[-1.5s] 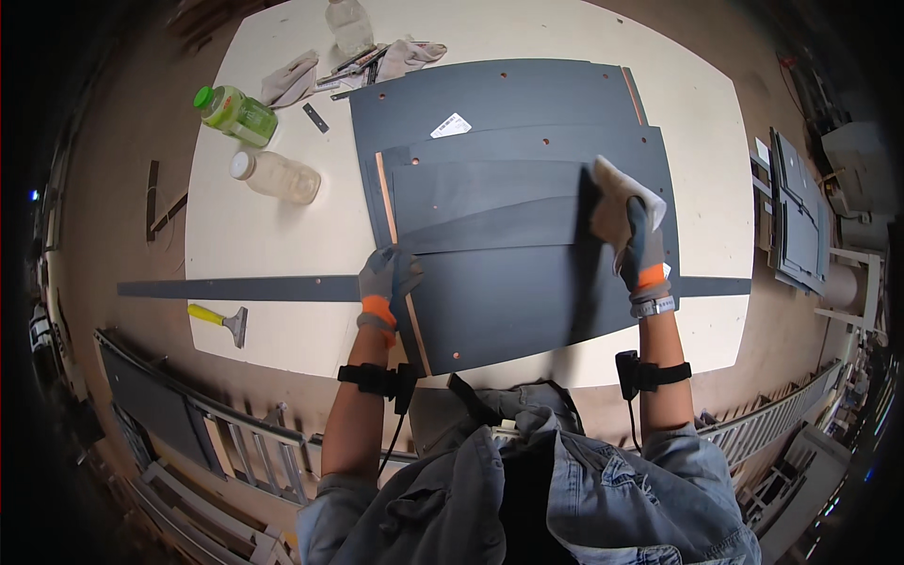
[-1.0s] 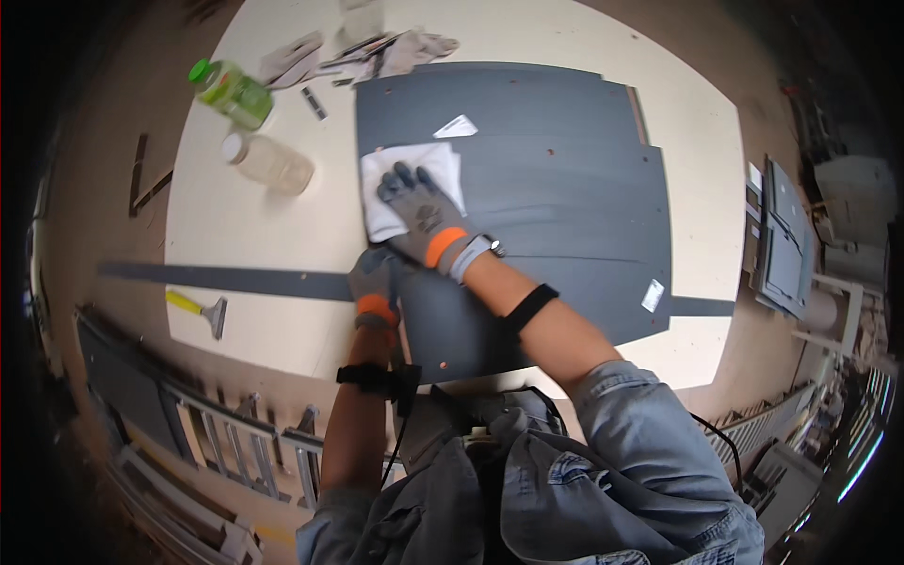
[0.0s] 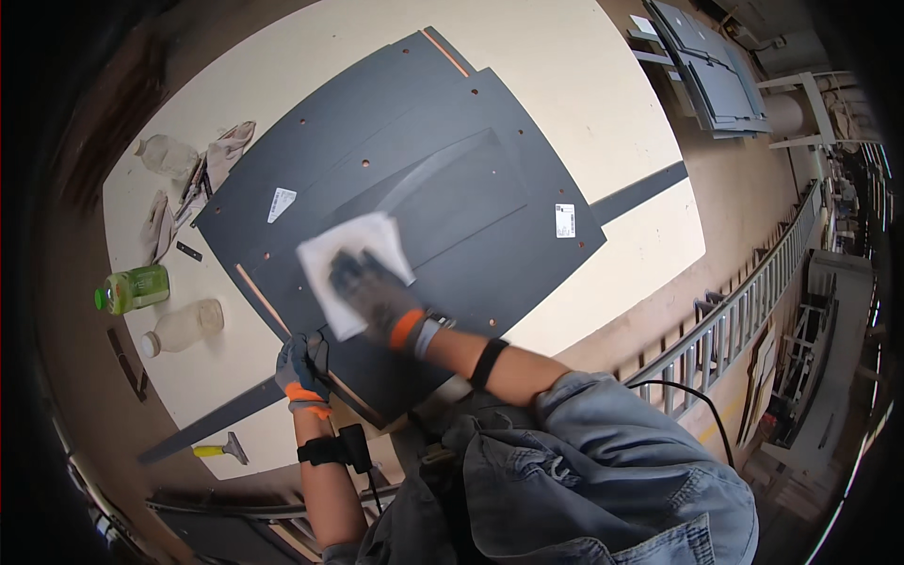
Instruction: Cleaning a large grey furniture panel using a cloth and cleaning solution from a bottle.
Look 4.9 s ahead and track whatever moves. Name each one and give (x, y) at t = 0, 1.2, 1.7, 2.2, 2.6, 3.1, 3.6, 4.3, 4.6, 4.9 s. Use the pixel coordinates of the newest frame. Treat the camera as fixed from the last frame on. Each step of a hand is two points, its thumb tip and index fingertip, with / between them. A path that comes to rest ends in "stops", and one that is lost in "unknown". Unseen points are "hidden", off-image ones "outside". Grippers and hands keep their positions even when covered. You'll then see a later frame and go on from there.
white cleaning cloth: (355, 270) (348, 358) (486, 418) (457, 337) (542, 224) (651, 269) (654, 244) (583, 208) (577, 194) (571, 178)
small narrow grey panel: (431, 209) (431, 209) (410, 201) (411, 237) (457, 209) (572, 120) (584, 76) stops
large grey panel with label: (424, 247) (424, 247) (424, 247) (424, 247) (424, 247) (424, 247) (424, 247) (413, 243) (414, 237) (392, 214)
left hand: (293, 345)/(293, 337) (273, 330)/(261, 319) (327, 322)/(301, 228) (376, 380)/(350, 297) (453, 331)/(403, 281) (589, 143)/(585, 148) (579, 149)/(557, 145) (397, 377)/(400, 363) (393, 364)/(398, 350) (399, 343)/(392, 328)
right hand: (352, 310)/(335, 275) (366, 351)/(351, 336) (505, 425)/(503, 408) (466, 318)/(451, 316) (520, 238)/(495, 220) (670, 263)/(647, 254) (678, 238)/(652, 224) (580, 193)/(564, 194) (570, 176)/(561, 185) (564, 161)/(558, 176)

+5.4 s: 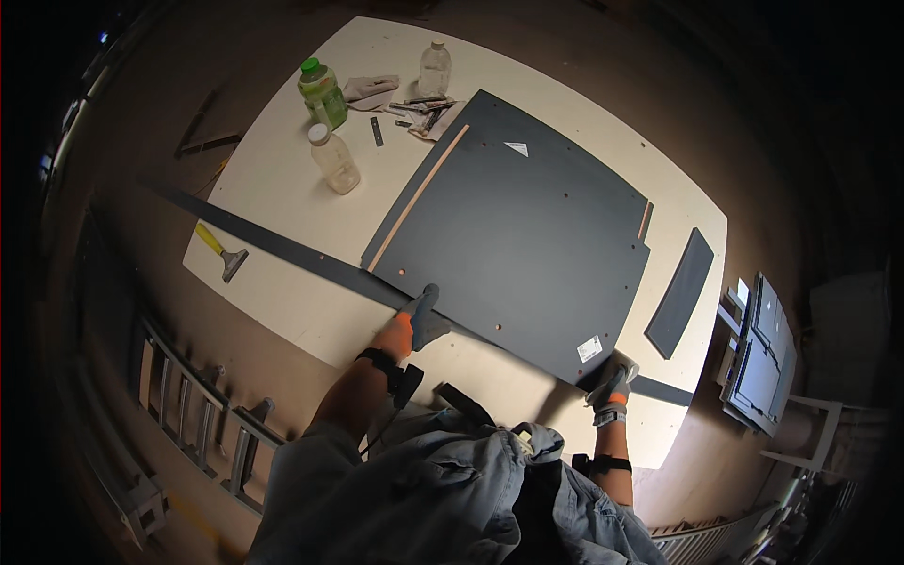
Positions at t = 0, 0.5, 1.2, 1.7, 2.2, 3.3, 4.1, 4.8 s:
white cleaning cloth: (616, 373) (623, 386) (556, 358) (552, 358) (550, 338) (646, 375) (616, 347) (534, 331)
large grey panel with label: (517, 250) (541, 243) stops
clear bottle with white cap: (335, 160) (335, 160) (335, 160) (367, 156) (559, 291) (693, 304) (593, 276) (414, 220)
left hand: (433, 285)/(437, 307) (461, 274)/(468, 291) (345, 178)/(297, 168) (379, 152)/(359, 137) (522, 301)/(559, 259) (648, 258)/(691, 278) (549, 243)/(594, 245) (408, 253)/(389, 210)
right hand: (624, 361)/(607, 358) (640, 387)/(632, 378) (608, 373)/(585, 343) (579, 364)/(554, 341) (579, 339)/(570, 301) (678, 389)/(663, 341) (660, 360)/(638, 320) (586, 337)/(560, 306)

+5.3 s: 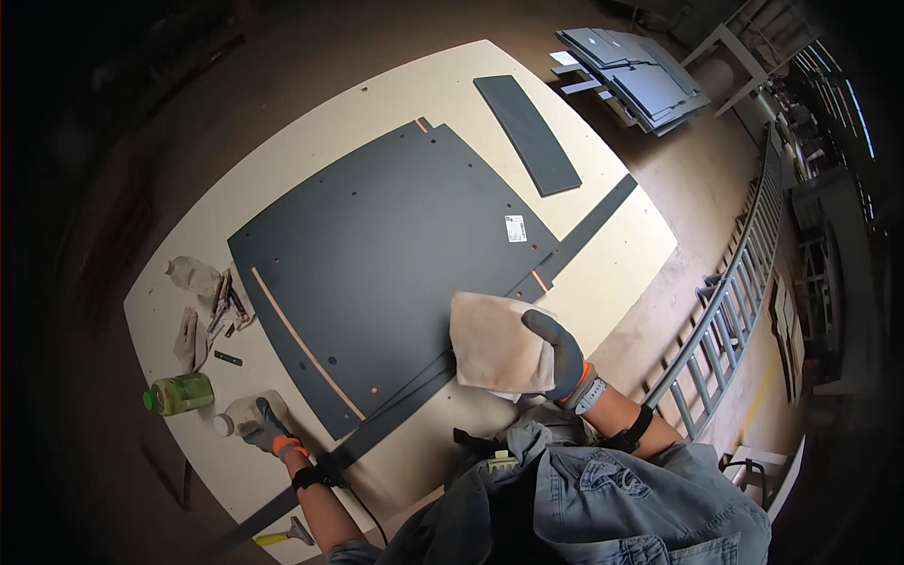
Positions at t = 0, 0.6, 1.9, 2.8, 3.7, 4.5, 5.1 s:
white cleaning cloth: (500, 343) (588, 244) (491, 207) (471, 171) (409, 162) (274, 271) (276, 281)
left hand: (261, 400)/(244, 420) (404, 345)/(357, 324) (430, 303)/(392, 276) (438, 302)/(396, 282) (425, 292)/(385, 282) (355, 352)/(308, 357) (352, 353)/(307, 357)
right hand: (533, 315)/(491, 314) (578, 240)/(573, 239) (496, 231)/(492, 202) (475, 198)/(482, 171) (383, 184)/(395, 154) (281, 308)/(264, 273) (288, 321)/(262, 292)

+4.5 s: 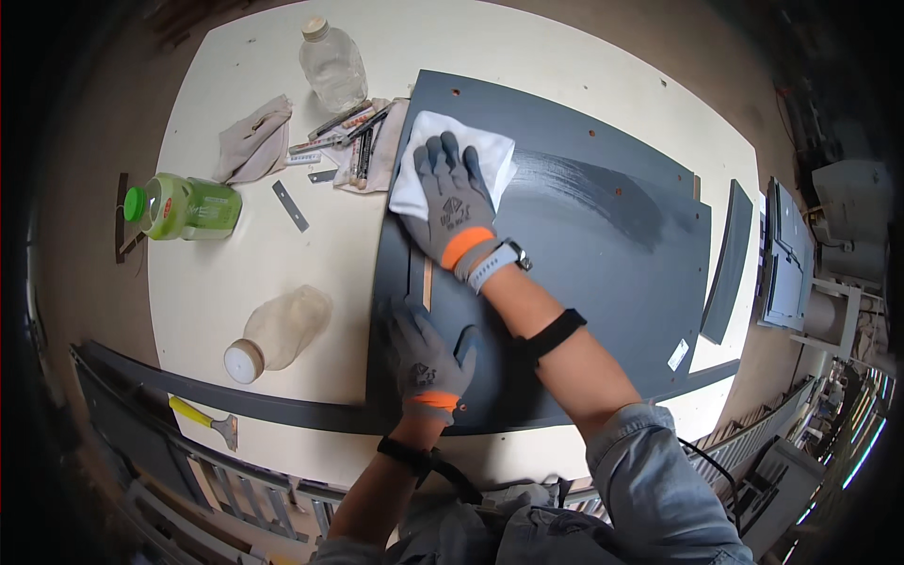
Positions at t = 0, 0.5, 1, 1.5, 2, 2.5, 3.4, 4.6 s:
white cleaning cloth: (452, 167) (445, 182) (464, 141) (452, 166) (433, 209) (432, 220) (473, 134) (428, 205)
left hand: (465, 339)/(409, 302) (462, 338)/(408, 303) (471, 346)/(413, 313) (472, 352)/(416, 319) (470, 347)/(420, 313) (467, 350)/(417, 319) (450, 378)/(406, 349) (409, 387)/(391, 361)
right hand: (421, 215)/(436, 155) (417, 238)/(415, 175) (423, 189)/(431, 133) (429, 225)/(424, 165) (423, 268)/(404, 213) (423, 281)/(399, 230) (429, 181)/(447, 130) (395, 261)/(393, 207)

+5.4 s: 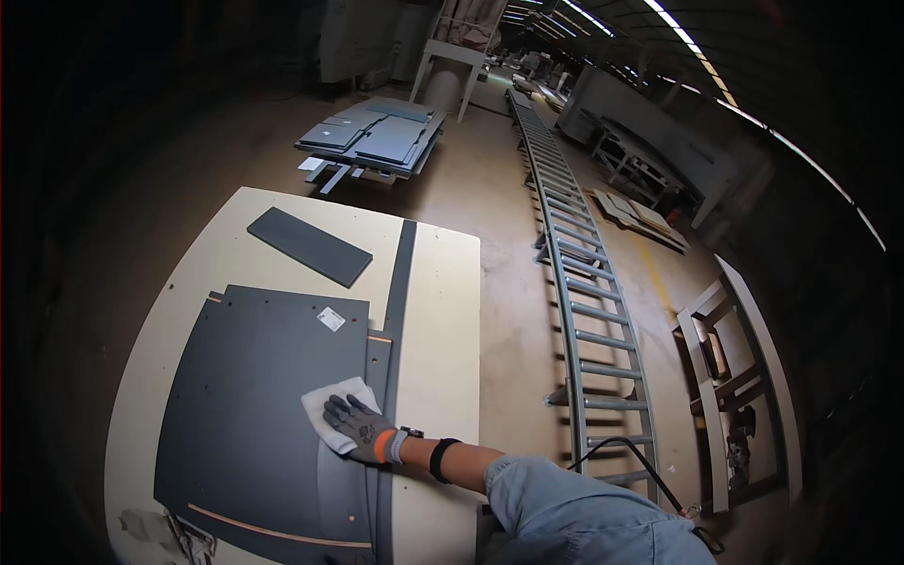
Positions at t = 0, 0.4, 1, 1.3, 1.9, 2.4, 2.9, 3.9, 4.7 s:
white cleaning cloth: (340, 414) (349, 529) (355, 483) (363, 309) (360, 316) (363, 315) (361, 354) (365, 510) (207, 408)
left hand: (316, 564)/(332, 555) outside (334, 562)/outside (334, 564)/outside outside outside (344, 556)/outside (380, 542)/(355, 550) outside
right hand: (344, 455)/(323, 424) (377, 545)/(338, 531) (375, 488)/(343, 475) (356, 355)/(348, 325) (354, 354)/(355, 322) (356, 352)/(361, 332) (367, 405)/(350, 374) (395, 531)/(353, 524) (216, 438)/(193, 408)

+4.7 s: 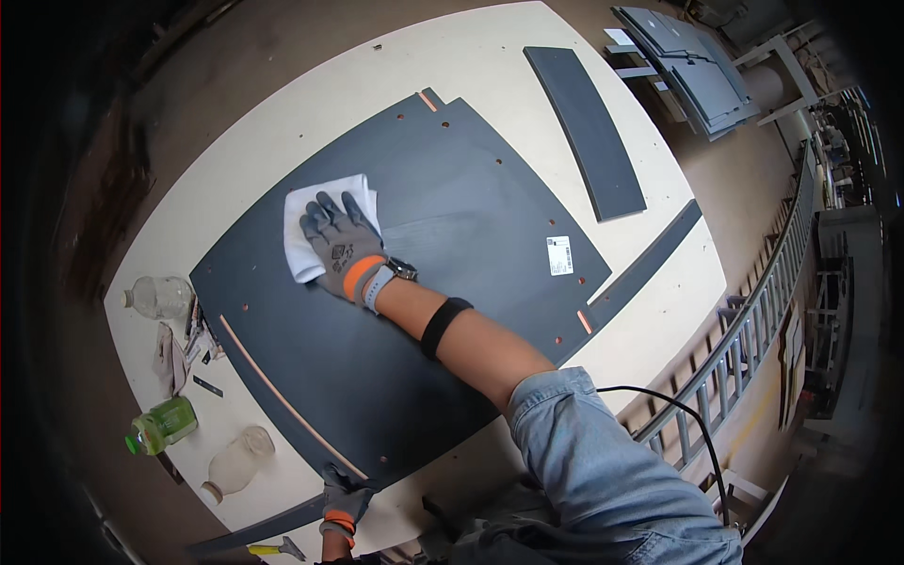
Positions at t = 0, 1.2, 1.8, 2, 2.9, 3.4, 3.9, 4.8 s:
white cleaning cloth: (329, 225) (504, 173) (546, 232) (576, 284) (393, 438) (500, 355) (455, 228) (263, 336)
left hand: (363, 476)/(344, 469) (346, 444)/(341, 448) (375, 376)/(359, 381) (374, 380)/(357, 383) (342, 427)/(316, 437) (338, 447)/(329, 455) (378, 463)/(367, 470) (401, 474)/(384, 472)
right hand: (314, 265)/(310, 213) (503, 196)/(509, 160) (545, 261)/(549, 223) (562, 321)/(578, 282) (399, 462)/(387, 427) (478, 389)/(485, 345) (430, 276)/(429, 226) (293, 384)/(253, 358)

